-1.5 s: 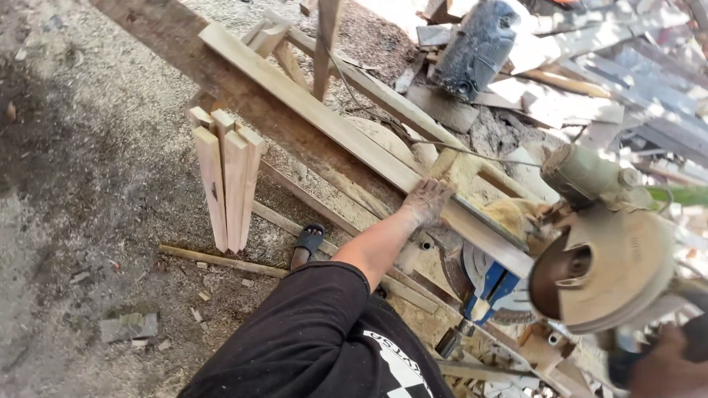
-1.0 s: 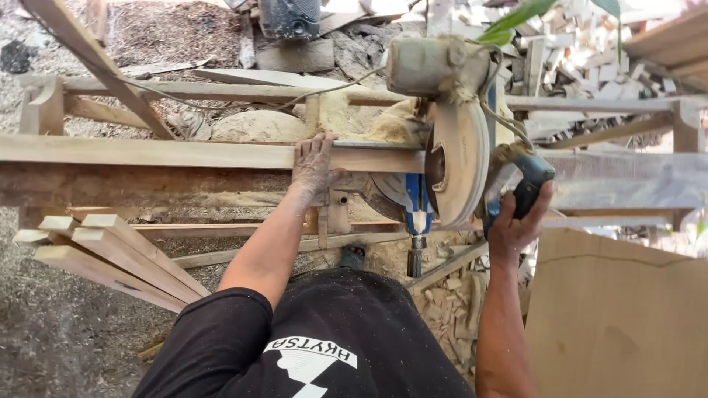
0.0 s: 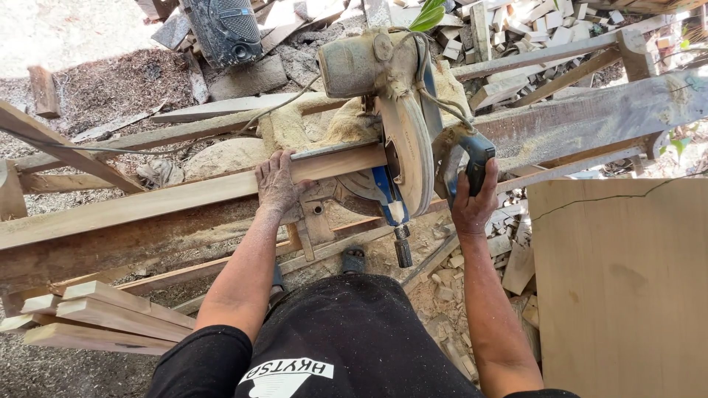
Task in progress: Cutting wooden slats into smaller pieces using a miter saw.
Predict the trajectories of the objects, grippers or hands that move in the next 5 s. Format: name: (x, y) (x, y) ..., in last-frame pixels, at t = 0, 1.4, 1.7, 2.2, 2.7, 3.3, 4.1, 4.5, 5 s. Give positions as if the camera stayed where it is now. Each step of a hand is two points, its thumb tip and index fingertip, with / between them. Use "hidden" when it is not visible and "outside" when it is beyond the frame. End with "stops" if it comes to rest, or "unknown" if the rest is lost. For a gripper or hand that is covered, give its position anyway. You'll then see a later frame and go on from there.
long pale wooden slat: (190, 195) (185, 193) (184, 196) (186, 195) (176, 200) (164, 222) (298, 186) (332, 183) (444, 148)
miter saw head with dark handle: (407, 133) (407, 134) (406, 133) (406, 135) (407, 116) (392, 53) stops
left hand: (314, 187)/(292, 149) (312, 186)/(291, 147) (312, 186)/(291, 147) (311, 187)/(291, 149) (309, 186)/(288, 148) (230, 231)/(221, 200) (269, 195)/(261, 182) (159, 225)/(121, 231) (270, 193)/(266, 180)
right hand: (465, 175)/(494, 161) (462, 181)/(490, 170) (460, 181)/(488, 171) (458, 186)/(486, 178) (469, 145)/(496, 121) (398, 162)/(413, 153) (424, 224)/(426, 218) (353, 209)/(355, 187) (397, 180)/(415, 161)

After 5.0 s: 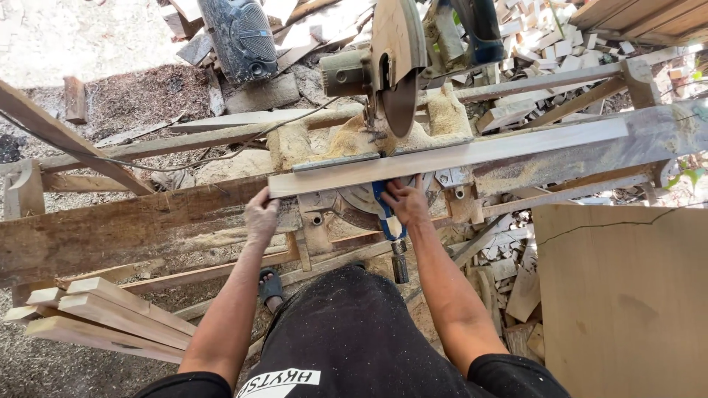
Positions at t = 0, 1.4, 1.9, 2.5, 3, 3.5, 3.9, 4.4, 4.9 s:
long pale wooden slat: (448, 158) (494, 137) (527, 132) (527, 122) stops
miter saw head with dark handle: (402, 55) (398, 46) (401, 64) (406, 132) (409, 132) (408, 133) (405, 132) (403, 133) (400, 137)
left hand: (277, 197)/(273, 185) (346, 187)/(340, 168) (348, 185)/(345, 166) (345, 182)/(341, 164) stops
right hand: (401, 189)/(420, 171) (471, 4)/outside (456, 42)/(459, 5) (456, 168)/(478, 148) (455, 173)/(478, 156) (455, 177)/(477, 162) (452, 180)/(475, 167) (449, 183)/(471, 171) (443, 194)/(466, 185)

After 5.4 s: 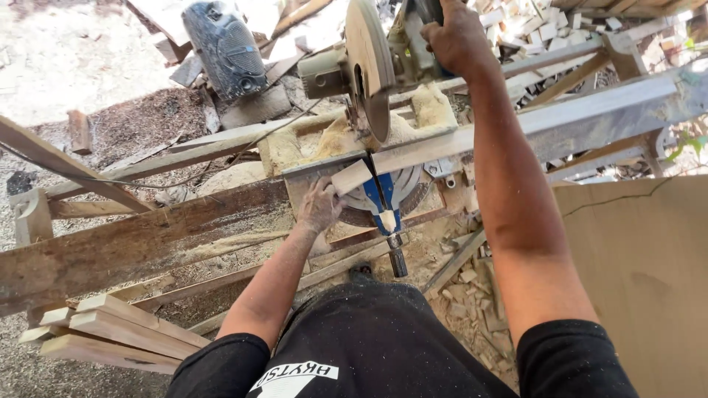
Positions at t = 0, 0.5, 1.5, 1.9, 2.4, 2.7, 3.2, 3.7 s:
long pale wooden slat: (529, 124) (529, 124) (526, 121) (490, 186) (237, 334) (196, 348) (175, 394) (178, 371)
miter saw head with dark handle: (374, 62) (362, 45) (362, 45) (362, 45) hidden hidden hidden hidden
small wooden offcut block: (350, 178) (369, 216) hidden hidden hidden hidden hidden hidden
left hand: (343, 204)/(335, 190) (363, 230)/(354, 220) (286, 325)/(279, 322) (290, 326)/(284, 323) (254, 386)/(251, 380) outside outside outside
right hand: (426, 25)/outside (384, 204)/(386, 203) (462, 149)/(465, 124) (442, 212)/(439, 185) (274, 353)/(276, 308) (205, 354)/(214, 332) outside/(174, 388) (184, 364)/(195, 339)

